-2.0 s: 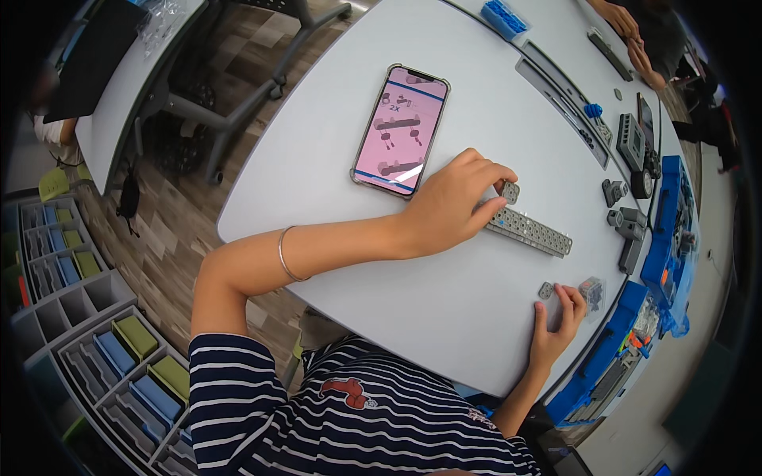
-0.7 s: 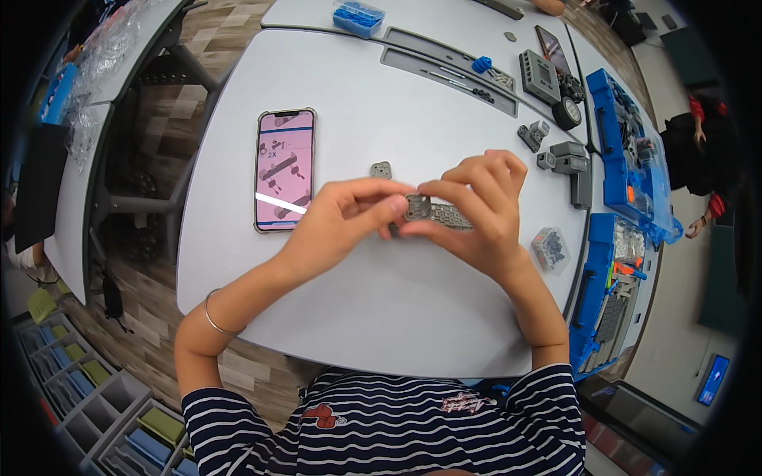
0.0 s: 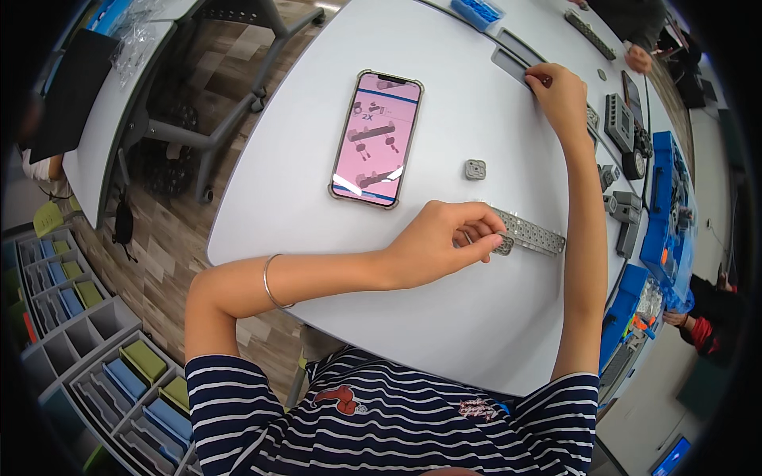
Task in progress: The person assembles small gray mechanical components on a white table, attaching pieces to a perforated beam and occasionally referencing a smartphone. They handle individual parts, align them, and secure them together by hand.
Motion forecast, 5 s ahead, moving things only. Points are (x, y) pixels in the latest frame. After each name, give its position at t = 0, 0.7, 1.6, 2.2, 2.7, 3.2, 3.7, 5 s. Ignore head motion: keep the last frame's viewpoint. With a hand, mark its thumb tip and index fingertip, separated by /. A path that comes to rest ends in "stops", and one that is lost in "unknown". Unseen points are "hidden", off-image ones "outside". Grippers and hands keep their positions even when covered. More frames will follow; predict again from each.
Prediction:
small gray square plate: (502, 244) (515, 240) (500, 217) (489, 204) (493, 210) (491, 217) (532, 179) (547, 176)
tiny black collar: hidden hidden hidden (492, 208) (495, 212) (495, 217) (545, 183) hidden
left hand: (496, 244)/(499, 238) (500, 243)/(496, 241) (489, 222)/(491, 211) (480, 214)/(485, 203) (480, 222)/(489, 208) (483, 226)/(491, 211) (541, 190)/(543, 191) (553, 178)/(549, 179)
right hand: (529, 78)/(530, 74) (544, 158)/(542, 141) (523, 232)/(527, 217) (497, 219)/(503, 211) (495, 222)/(503, 215) (493, 227)/(502, 221) (546, 194)/(550, 187) (570, 193)/(573, 188)

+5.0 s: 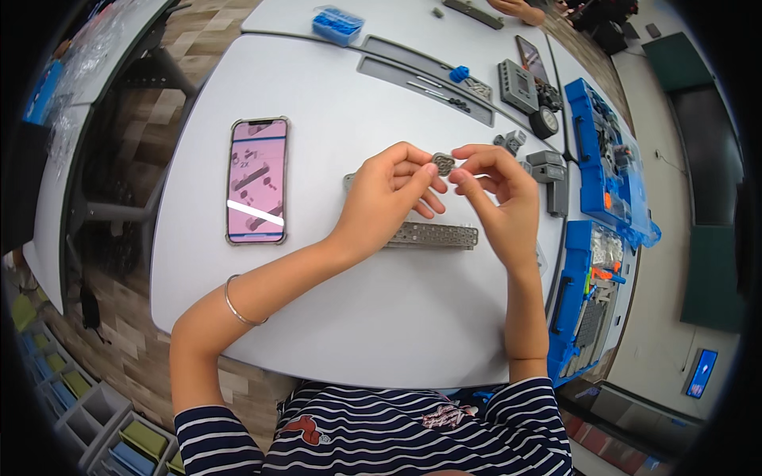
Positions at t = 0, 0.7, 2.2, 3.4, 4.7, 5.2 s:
small gray square plate: (442, 164) (448, 165) (356, 192) (355, 193) hidden hidden
left hand: (434, 165)/(435, 168) (440, 169)/(443, 174) (346, 208)/(348, 184) (349, 209)/(349, 188) (387, 204)/(396, 172) (384, 198)/(412, 163)
right hand: (459, 174)/(462, 168) (463, 168)/(466, 167) (380, 224)/(356, 204) (453, 149)/(445, 135) (408, 196)/(409, 189) (417, 188)/(417, 179)

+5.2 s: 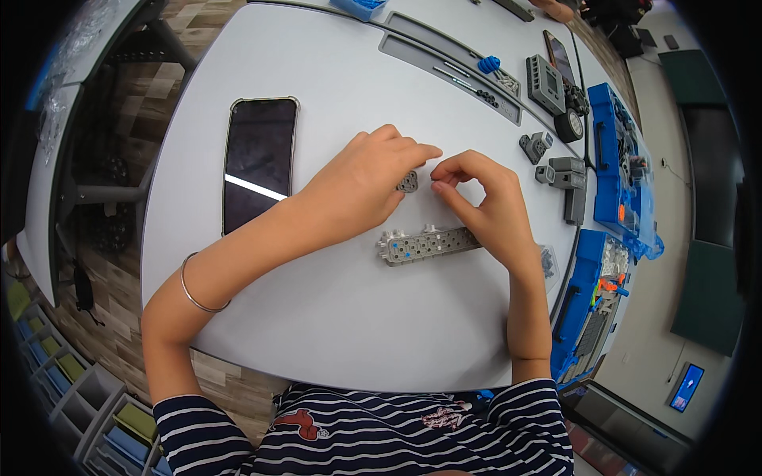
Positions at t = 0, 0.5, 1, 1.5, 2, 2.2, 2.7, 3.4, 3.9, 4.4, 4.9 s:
small gray square plate: (408, 182) (408, 182) (406, 178) (417, 181) (418, 180) (418, 181) (402, 177) (413, 178) (422, 200) (404, 186) (406, 207)
long gray perforated beam: (436, 243) (436, 243) (436, 243) (436, 243) (436, 243) (436, 243) (436, 243) (436, 243) (436, 243) (436, 243) (464, 246)
left hand: (400, 194)/(436, 159) (362, 192)/(390, 148) (403, 187)/(403, 169) (404, 189)/(406, 171) (406, 191)/(403, 175) (405, 190)/(402, 173) (403, 185)/(395, 170) (408, 190)/(427, 169) (422, 214)/(428, 187) (404, 200)/(407, 175) (412, 219)/(401, 193)
right hand: (438, 187)/(439, 177) (433, 182)/(430, 170) (422, 176)/(421, 167) (425, 173)/(427, 172) (431, 186)/(426, 164) (427, 195)/(425, 170) (418, 195)/(417, 180) (427, 176)/(417, 163) (432, 195)/(427, 189) (498, 209)/(491, 205) (558, 236)/(518, 232)

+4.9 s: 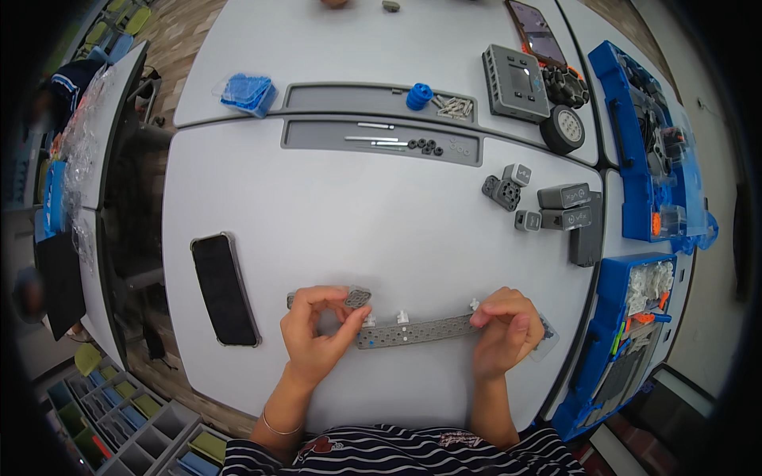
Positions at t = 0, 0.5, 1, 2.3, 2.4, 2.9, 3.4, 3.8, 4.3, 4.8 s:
small gray square plate: (357, 297) (394, 309) (382, 313) (371, 306) stops
left hand: (365, 307)/(341, 292) (399, 329)/(377, 311) (388, 323)/(377, 302) (365, 315)/(368, 295) stops
right hand: (530, 317)/(486, 309) (530, 287)/(497, 295) (492, 287)/(476, 299) (472, 290)/(461, 301) (473, 290)/(461, 301) (473, 290)/(460, 302) (466, 292)/(458, 300) (470, 291)/(458, 301) (464, 293)/(457, 300) (463, 294)/(456, 301)

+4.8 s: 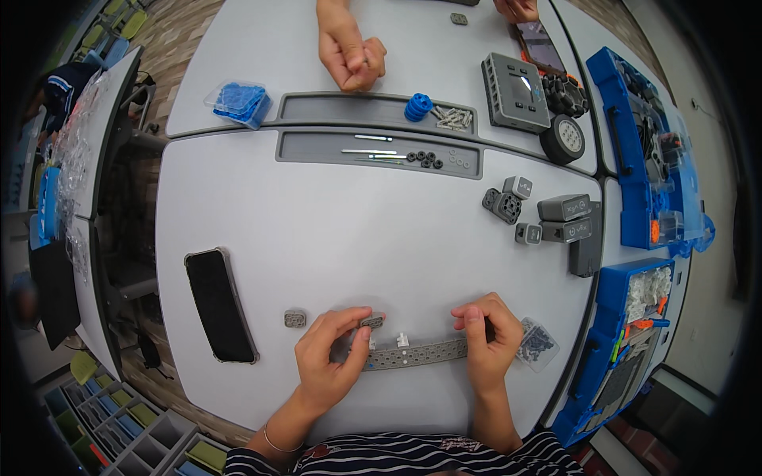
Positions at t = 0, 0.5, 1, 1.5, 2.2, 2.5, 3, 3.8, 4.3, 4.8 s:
small gray square plate: (371, 321) (372, 321) (374, 304) (375, 301) (353, 301) (356, 341) (448, 374) (420, 350) (400, 338) (382, 307)
long gray perforated beam: (417, 353) (417, 353) (417, 353) (417, 353) (417, 378) (414, 382) (443, 367) (424, 377) (416, 375) (397, 379)
left hand: (367, 329)/(365, 310) (365, 328)/(364, 309) (368, 311)/(368, 291) (369, 305)/(371, 285) (344, 305)/(346, 279) (349, 342)/(346, 322) (437, 378)/(440, 369) (418, 355)/(415, 340) (392, 337)/(396, 320) (373, 313)/(376, 289)
right hand: (463, 308)/(456, 314) (463, 307)/(456, 314) (466, 286)/(453, 297) (470, 276)/(454, 288) (536, 289)/(482, 286) (538, 284)/(483, 281) (529, 272)/(483, 274) (511, 272)/(471, 280) (494, 276)/(459, 286) (478, 278)/(454, 288)

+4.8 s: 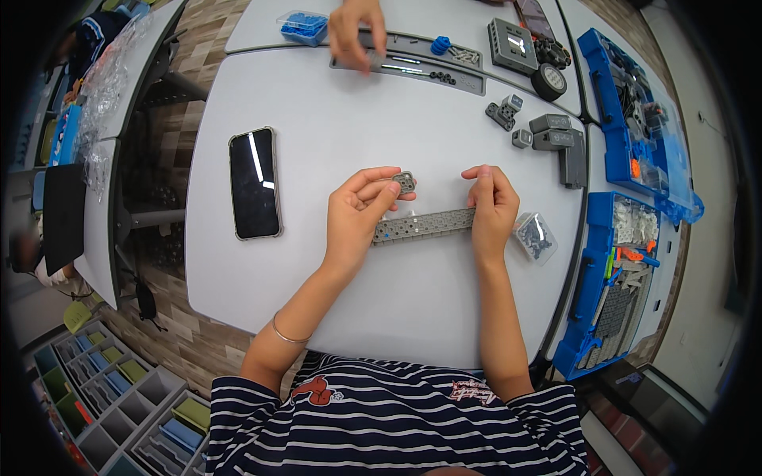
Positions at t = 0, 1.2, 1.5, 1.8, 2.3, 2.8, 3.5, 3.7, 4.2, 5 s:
small gray square plate: (405, 182) (417, 189) (413, 190) (414, 191) (412, 195) (388, 175) (391, 179) stops
small clear box of pins: (535, 237) (535, 237) (535, 237) (535, 237) (535, 237) (535, 237) (535, 237) (530, 233) (522, 246) (511, 251)
left hand: (398, 183)/(399, 171) (407, 188)/(404, 174) (406, 188)/(404, 180) (404, 189)/(401, 188) (403, 190)/(400, 190) (382, 172)/(375, 174) (405, 184)/(401, 175) (469, 257)/(473, 242) (502, 254)/(517, 217) (502, 265)/(511, 230)
right hand: (483, 166)/(464, 180) (424, 201)/(416, 180) (422, 199)/(415, 181) (419, 200)/(415, 181) (415, 202)/(415, 188) (413, 198)/(414, 186) (524, 246)/(563, 218) (513, 245)/(549, 217) (514, 256)/(533, 224) (509, 264)/(531, 227)

